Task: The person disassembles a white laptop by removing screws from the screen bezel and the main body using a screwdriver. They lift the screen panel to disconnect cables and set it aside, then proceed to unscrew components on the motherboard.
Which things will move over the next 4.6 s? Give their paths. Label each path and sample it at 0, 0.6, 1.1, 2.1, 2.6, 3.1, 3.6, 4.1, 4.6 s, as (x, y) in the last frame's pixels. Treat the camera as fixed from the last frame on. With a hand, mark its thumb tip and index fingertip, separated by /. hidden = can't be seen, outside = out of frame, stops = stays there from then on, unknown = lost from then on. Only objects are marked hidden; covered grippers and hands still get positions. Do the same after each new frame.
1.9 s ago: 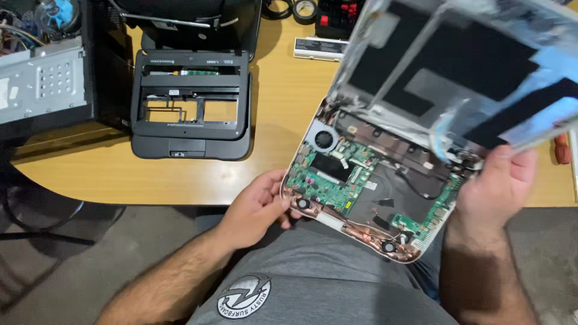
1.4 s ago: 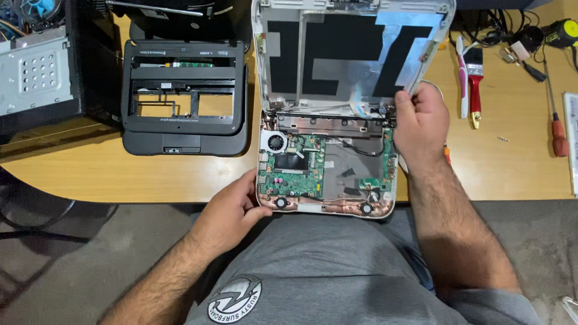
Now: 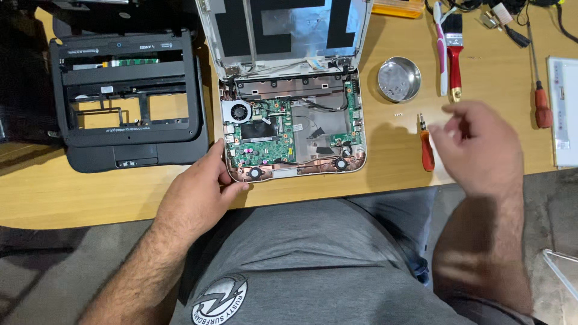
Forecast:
orange-handled screwdriver: (425, 146) (446, 132) (350, 97) (311, 76) (305, 65) (308, 97) (299, 96) (298, 101) (295, 101)
left hand: (246, 190)/(232, 156) (254, 183)/(240, 144) (230, 130)/(222, 94) (245, 98)/(247, 94) (265, 123)/(271, 99) (266, 135)/(270, 117) (268, 136)/(273, 115) (267, 140)/(274, 114) (269, 144)/(278, 114)
right hand: (432, 129)/(443, 111) (447, 139)/(459, 128) (351, 99)/(363, 74) (315, 83)/(321, 64) (313, 69)/(321, 59) (310, 101)/(290, 89) (301, 102)/(298, 98) (302, 107)/(295, 101) (302, 107)/(297, 103)

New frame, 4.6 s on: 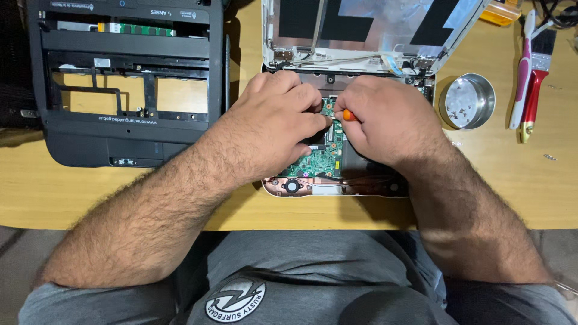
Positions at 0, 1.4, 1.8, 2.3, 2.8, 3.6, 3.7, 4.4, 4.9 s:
orange-handled screwdriver: (348, 115) (354, 109) (415, 122) (365, 133) stops
left hand: (303, 158)/(321, 125) (301, 158)/(320, 124) (300, 162)/(325, 120) (304, 166)/(331, 122) (325, 194)/(342, 119) stops
right hand: (350, 119)/(343, 111) (345, 114)/(342, 100) (408, 141)/(409, 121) (355, 138)/(360, 132) (357, 130)/(349, 123) (352, 124)/(348, 121) stops

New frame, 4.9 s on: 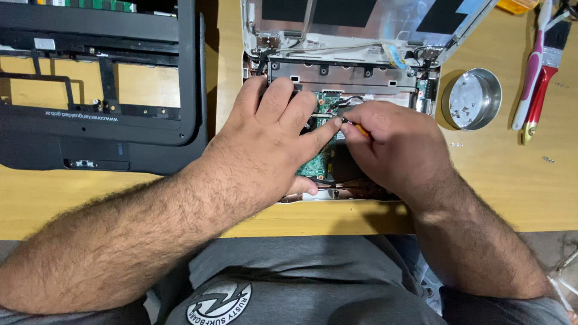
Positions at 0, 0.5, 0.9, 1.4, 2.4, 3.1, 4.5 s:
orange-handled screwdriver: (360, 129) (362, 131) (353, 125) (352, 126) (379, 141) (353, 111) (405, 105)
left hand: (314, 198)/(335, 118) (311, 194)/(335, 118) (312, 197)/(337, 119) (310, 199)/(337, 120) (297, 179)/(301, 129) (298, 168)/(301, 133) (299, 166)/(302, 124)
right hand: (345, 125)/(341, 119) (346, 127)/(345, 122) (351, 126)/(343, 125) (348, 125)/(345, 126) (349, 125)/(383, 144) (334, 115)/(335, 105) (362, 124)/(375, 87)

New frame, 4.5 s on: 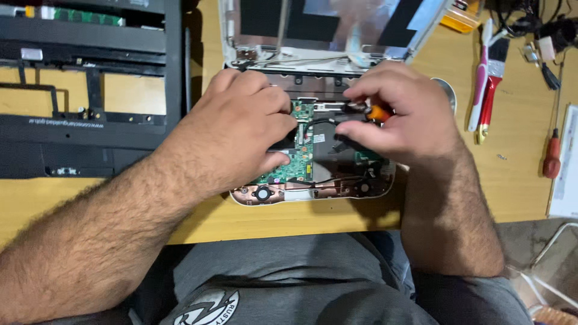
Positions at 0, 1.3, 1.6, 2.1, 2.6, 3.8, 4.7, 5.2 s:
orange-handled screwdriver: (374, 111) (397, 109) (349, 125) (367, 112) (358, 123) (403, 94) (379, 126) (342, 134)
left hand: (283, 169)/(284, 131) (265, 108)/(275, 98) (261, 117)/(265, 101) (262, 124)/(269, 114) (255, 106)/(274, 105) (211, 61)/(216, 53) (261, 101)/(257, 103) (230, 82)/(240, 74)
right hand: (338, 128)/(348, 95) (372, 113)/(372, 101) (342, 130)/(330, 113) (361, 115)/(349, 103) (342, 128)/(336, 112) (390, 94)/(387, 75) (349, 146)/(350, 122) (316, 151)/(310, 111)

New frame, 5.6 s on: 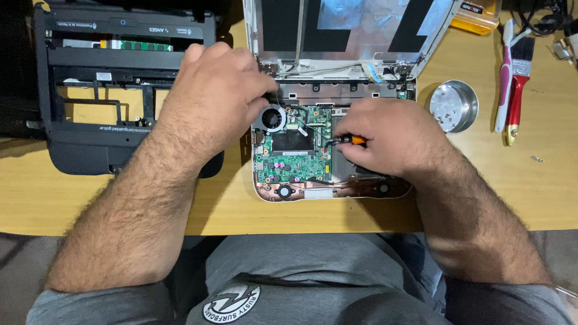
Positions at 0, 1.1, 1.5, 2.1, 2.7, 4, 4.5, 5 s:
orange-handled screwdriver: (356, 140) (372, 153) (369, 136) (346, 159) (323, 180) hidden hidden (369, 120)
left hand: (263, 102)/(274, 88) (255, 104)/(264, 96) (259, 106)/(263, 99) (257, 122)/(262, 114) (265, 138)/(275, 132) (275, 139)/(284, 137) (253, 97)/(271, 97) (256, 99)/(262, 103)
right hand: (343, 146)/(338, 132) (347, 177)/(354, 149) (357, 135)/(336, 130) (322, 180)/(290, 180) (329, 175)/(299, 169) (296, 183)/(300, 187) (317, 170)/(309, 168) (354, 121)/(349, 117)

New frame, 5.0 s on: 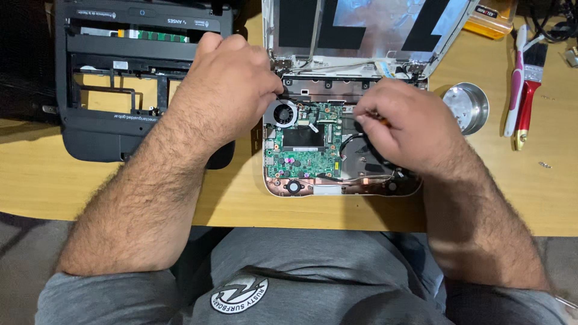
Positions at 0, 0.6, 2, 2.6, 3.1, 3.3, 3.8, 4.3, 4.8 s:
orange-handled screwdriver: (380, 118) (381, 117) (380, 114) (389, 115) (410, 125) (425, 120) (456, 91) (486, 67) (568, 93)
left hand: (268, 93)/(274, 98) (273, 96)/(282, 97) (267, 100)/(266, 104) (267, 103)/(268, 105) (276, 98)/(278, 102) (281, 97)/(289, 96) (285, 100)/(287, 97) (290, 109)/(289, 101) (296, 128)/(299, 120)
right hand: (365, 118)/(360, 114) (366, 114)/(361, 109) (381, 119)/(386, 117) (376, 124)/(375, 107) (384, 121)/(380, 121) (397, 112)/(407, 117) (433, 83)/(436, 70) (472, 86)/(469, 61) (543, 105)/outside

